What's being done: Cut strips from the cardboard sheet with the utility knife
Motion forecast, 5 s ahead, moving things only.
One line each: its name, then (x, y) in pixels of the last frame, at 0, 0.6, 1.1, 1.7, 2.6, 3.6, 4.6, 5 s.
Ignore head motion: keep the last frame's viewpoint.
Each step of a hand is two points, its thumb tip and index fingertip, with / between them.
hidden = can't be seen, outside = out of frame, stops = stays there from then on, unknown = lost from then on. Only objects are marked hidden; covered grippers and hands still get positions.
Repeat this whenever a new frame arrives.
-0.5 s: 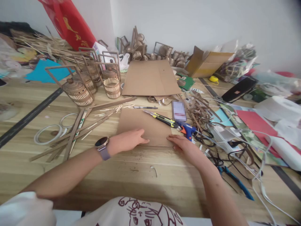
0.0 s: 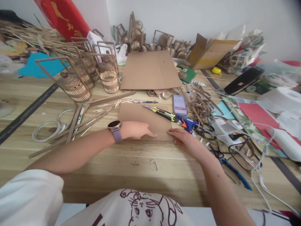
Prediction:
black and clear pen: (145, 102) (145, 102) (151, 94) (167, 145) (175, 146) (166, 150) (208, 161) (179, 146)
left hand: (140, 134)/(156, 136) (140, 135)/(157, 137) (144, 135)/(158, 136) (139, 137)/(158, 137) (139, 141)/(159, 137) (137, 136)/(161, 137) stops
right hand: (177, 140)/(165, 134) (159, 107)/(158, 108) (158, 99)/(158, 99) (164, 143)/(165, 145) (170, 139)/(165, 141) (153, 144)/(150, 143) (191, 146)/(188, 143) (176, 140)/(169, 139)

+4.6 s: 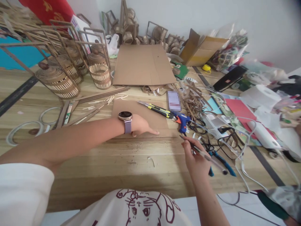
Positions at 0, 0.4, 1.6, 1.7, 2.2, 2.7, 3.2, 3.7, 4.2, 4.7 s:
black and clear pen: (203, 154) (175, 141) (165, 146) (164, 145) (193, 144) (177, 145) (179, 142) (161, 139) stops
thin cardboard strip: (141, 136) (141, 136) (141, 136) (141, 136) (141, 136) (141, 136) (141, 136) (136, 138) stops
left hand: (132, 131)/(158, 134) (132, 132)/(158, 134) (134, 134)/(158, 134) (135, 134)/(158, 134) (132, 132)/(157, 134) (135, 131)/(157, 134) (118, 133)/(138, 135) (119, 138)/(138, 135) stops
right hand: (186, 141)/(183, 138) (172, 136)/(165, 136) (151, 141)/(147, 141) (151, 140)/(147, 141) (178, 138)/(174, 139) (168, 136)/(165, 131) (166, 133)/(165, 128) (154, 138)/(152, 133) stops

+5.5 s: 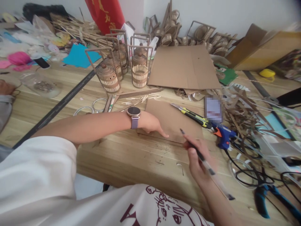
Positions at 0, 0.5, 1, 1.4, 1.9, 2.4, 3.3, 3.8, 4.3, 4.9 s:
black and clear pen: (206, 163) (153, 143) (156, 144) (217, 157) (158, 142) (164, 142) (181, 109) stops
yellow and black utility knife: (193, 116) (193, 116) (193, 116) (193, 116) (193, 116) (193, 116) (193, 116) (193, 109) (224, 155) (231, 177)
thin cardboard strip: (168, 139) (168, 139) (168, 139) (168, 139) (168, 139) (168, 139) (168, 139) (168, 139) (174, 141) (175, 138)
left hand: (148, 128)/(167, 138) (153, 132)/(167, 137) (151, 130)/(167, 138) (148, 130)/(167, 137) (148, 130)/(167, 138) (148, 130)/(166, 138) (148, 128)/(167, 138) (149, 129)/(168, 139) (165, 139)/(172, 136) (167, 136)/(169, 131)
right hand: (187, 146)/(181, 138) (147, 138)/(145, 138) (149, 139)/(146, 138) (199, 149)/(198, 151) (148, 139)/(145, 139) (151, 139)/(148, 138) (182, 112)/(181, 110) (191, 116)/(193, 112) (216, 137)/(213, 142) (226, 167)/(214, 153)

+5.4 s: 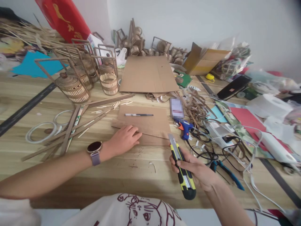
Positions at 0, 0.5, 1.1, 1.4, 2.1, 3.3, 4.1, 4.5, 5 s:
yellow and black utility knife: (182, 168) (175, 166) (175, 168) (174, 172) (153, 140) (147, 142) (141, 141) (143, 142) (146, 142)
thin cardboard strip: (142, 132) (136, 132) (138, 132) stops
left hand: (136, 141)/(139, 135) (128, 143)/(131, 137) (125, 144)/(130, 138) (125, 144)/(130, 137) (138, 132)/(139, 121) unknown
right hand: (175, 161)/(170, 151) (170, 158)/(166, 146) (170, 158)/(171, 157) (172, 165)/(170, 152) (152, 143)/(149, 139) (147, 143)/(147, 142) (154, 141)/(147, 141) (155, 140)/(148, 142) (158, 140)/(153, 144)

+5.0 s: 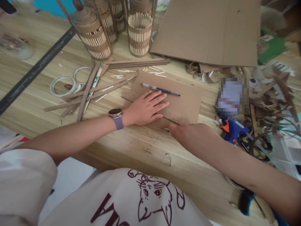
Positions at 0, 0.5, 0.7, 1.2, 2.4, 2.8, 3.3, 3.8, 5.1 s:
yellow and black utility knife: (168, 129) (170, 130) (172, 131) (182, 134) (195, 141) (197, 142) (199, 142) (205, 144) (162, 127)
right hand: (186, 133)/(176, 134) (186, 134)/(177, 134) (185, 134)/(177, 133) (194, 137)/(182, 133) (208, 145)/(201, 144) (209, 145)/(205, 146) (212, 146)/(205, 146) (215, 146)/(214, 148) (169, 129)/(167, 130)

